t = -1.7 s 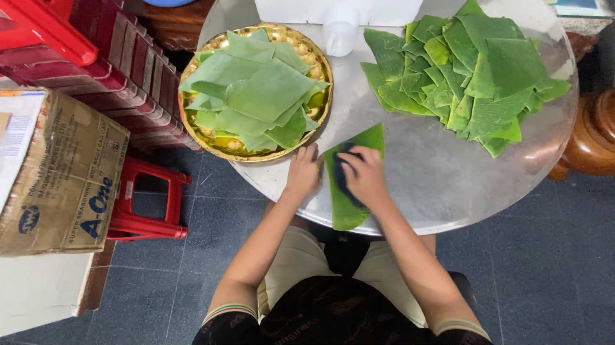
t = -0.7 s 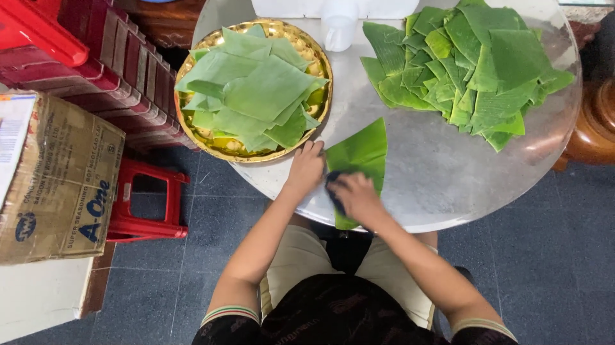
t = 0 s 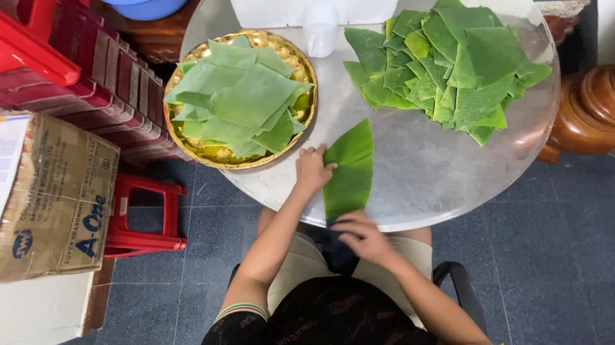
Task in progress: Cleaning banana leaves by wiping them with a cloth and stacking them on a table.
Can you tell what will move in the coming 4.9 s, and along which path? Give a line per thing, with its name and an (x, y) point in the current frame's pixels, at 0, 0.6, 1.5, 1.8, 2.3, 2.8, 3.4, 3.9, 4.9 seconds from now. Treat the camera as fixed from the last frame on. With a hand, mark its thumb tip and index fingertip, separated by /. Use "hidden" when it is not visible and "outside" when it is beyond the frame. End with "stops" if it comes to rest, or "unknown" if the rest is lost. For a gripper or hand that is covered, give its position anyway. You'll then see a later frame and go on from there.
dark blue cloth: (341, 240) (399, 205) (401, 202) (401, 203) (400, 201) (402, 201) (444, 191) (343, 167) (350, 159)
glossy banana leaf piece: (349, 171) (246, 85) (245, 95) stops
large triangular banana leaf piece: hidden hidden hidden hidden (383, 92) (385, 99) (374, 190) (368, 195) (370, 174)
left hand: (335, 166)/(325, 147) (234, 83)/(202, 62) (392, 103)/(393, 102) (387, 110)/(398, 98) (412, 105)/(409, 105) (407, 110)/(407, 108) (369, 217)/(370, 208) (338, 194)/(332, 177) (336, 175)/(337, 152)
right hand: (340, 234)/(334, 229) (408, 185)/(406, 177) (407, 184)/(405, 176) (408, 184)/(406, 176) (405, 183)/(404, 176) (408, 182)/(407, 176) (474, 188)/(466, 183) (344, 178)/(339, 166) (351, 169)/(343, 165)

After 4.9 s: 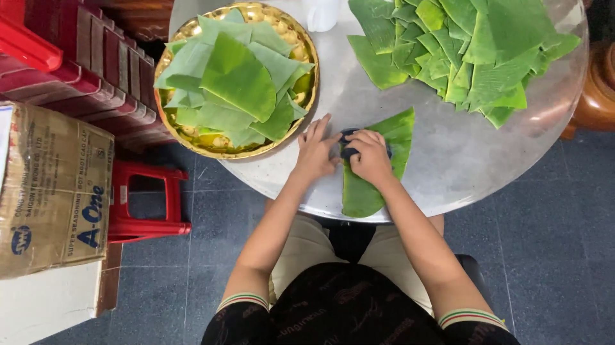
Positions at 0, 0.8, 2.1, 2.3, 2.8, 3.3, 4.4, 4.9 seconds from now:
dark blue cloth: (356, 145) (359, 150) (361, 204) (356, 235) (372, 156) (367, 152) (470, 184) (346, 172)
large triangular banana leaf piece: (377, 160) (378, 161) (376, 157) (375, 158) (373, 161) (372, 161) (381, 140) (370, 159)
left hand: (340, 162)/(341, 137) (335, 155)/(342, 141) (347, 172)/(340, 139) (346, 171)/(339, 139) (350, 195)/(340, 152) (351, 195)/(341, 152) (361, 179)/(361, 178) (331, 187)/(330, 159)
right hand: (356, 155)/(348, 151) (358, 157)/(344, 149) (357, 216)/(338, 216) (362, 226)/(345, 228) (371, 165)/(368, 152) (363, 162)/(358, 152) (482, 182)/(489, 177) (343, 157)/(343, 147)

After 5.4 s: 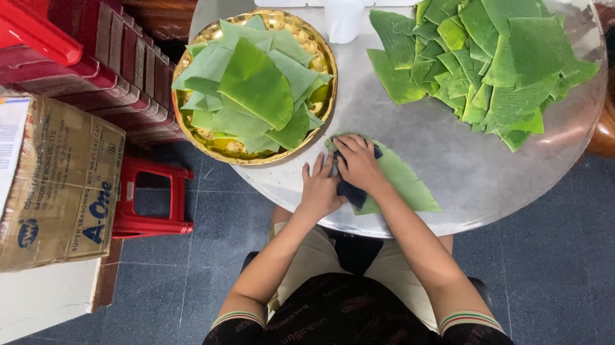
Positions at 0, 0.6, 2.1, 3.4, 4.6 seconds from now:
dark blue cloth: (354, 177) (350, 172) (361, 165) (358, 191) (363, 208)
left hand: (343, 198)/(339, 180) (337, 186)/(328, 181) (326, 177)/(332, 147) (323, 169)/(331, 154) (337, 173)/(331, 158)
right hand: (339, 156)/(333, 141) (342, 161)/(329, 136) (357, 147)/(350, 135) (348, 173)/(340, 160) (358, 194)/(349, 181)

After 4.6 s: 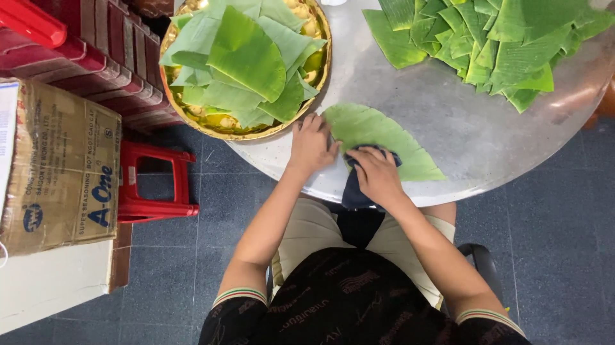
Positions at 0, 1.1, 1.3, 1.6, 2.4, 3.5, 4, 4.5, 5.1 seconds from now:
dark blue cloth: (362, 180) (373, 190) (358, 131) (369, 134) (353, 146) (370, 123) (371, 168) (473, 186) (485, 181)
large triangular banana leaf piece: (379, 143) (376, 147) (382, 154) (378, 156) (381, 150) (378, 151) (376, 147) (371, 142) (384, 142)
left hand: (336, 145)/(329, 130) (357, 182)/(345, 151) (355, 182)/(344, 148) (356, 184)/(345, 149) (351, 182)/(342, 155) (354, 186)/(342, 149) (356, 186)/(344, 151) (356, 182)/(357, 186) (347, 122)/(349, 123)
right hand: (358, 166)/(348, 153) (373, 172)/(364, 159) (342, 138)/(343, 113) (359, 132)/(358, 116) (351, 158)/(345, 140) (372, 127)/(369, 110) (374, 179)/(365, 165) (486, 178)/(490, 166) (493, 178)/(502, 158)

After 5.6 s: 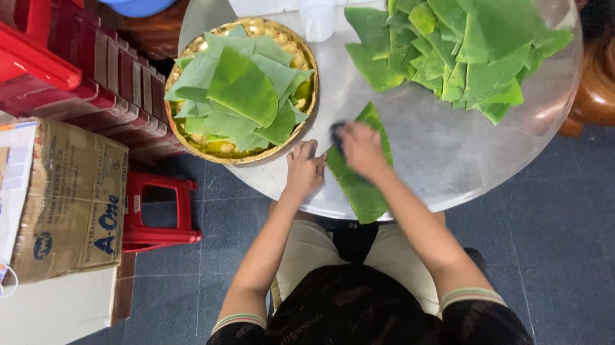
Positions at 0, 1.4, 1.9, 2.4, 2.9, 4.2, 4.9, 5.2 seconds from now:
dark blue cloth: (341, 137) (419, 174) (419, 176) (420, 173) (422, 175) (362, 123) (352, 157) (358, 158)
large triangular banana leaf piece: (363, 168) (237, 90) stops
small banana leaf piece: (373, 68) (373, 68) (373, 68) (368, 58) (369, 116) (358, 179) (359, 187) (356, 184)
left hand: (324, 165)/(327, 159) (248, 72)/(210, 43) (395, 103)/(395, 88) (379, 92)/(382, 89) (356, 147)/(358, 146) (340, 197)/(343, 176) (339, 179)/(341, 147) (338, 173)/(349, 142)
right hand: (344, 139)/(339, 132) (428, 160)/(429, 152) (427, 162)/(428, 153) (427, 159)/(428, 151) (435, 157)/(434, 151) (355, 124)/(362, 115) (345, 163)/(344, 153) (349, 163)/(348, 159)

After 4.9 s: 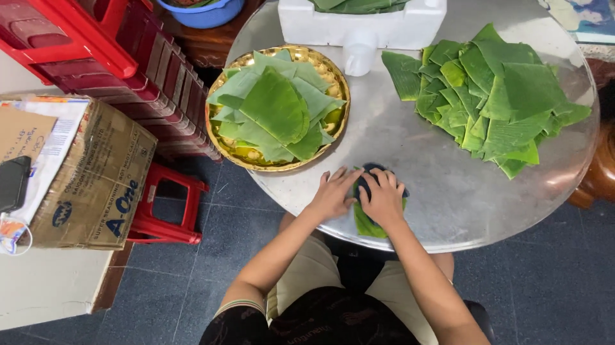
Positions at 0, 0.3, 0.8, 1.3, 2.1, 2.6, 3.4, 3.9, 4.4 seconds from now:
dark blue cloth: (371, 182) (377, 184) (390, 201) (367, 228) (428, 284) (455, 267) (348, 199) (386, 209) (370, 196)
small banana leaf piece: (375, 211) (372, 207) (372, 204) (379, 201) (377, 210) (410, 182) (382, 195) (372, 191) (378, 188)
left hand: (354, 201)/(362, 171) (354, 195)/(370, 168) (344, 193)/(360, 162) (348, 193)/(362, 170) (354, 175)/(359, 173) (372, 172)/(381, 176) (337, 220)/(338, 212) stops
right hand: (363, 187)/(363, 177) (367, 187)/(367, 183) (382, 196)/(382, 192) (354, 232)/(358, 221) (443, 264)/(442, 277) (480, 249)/(459, 245) (340, 211)/(338, 201) (378, 212)/(378, 204) (362, 199)/(358, 187)

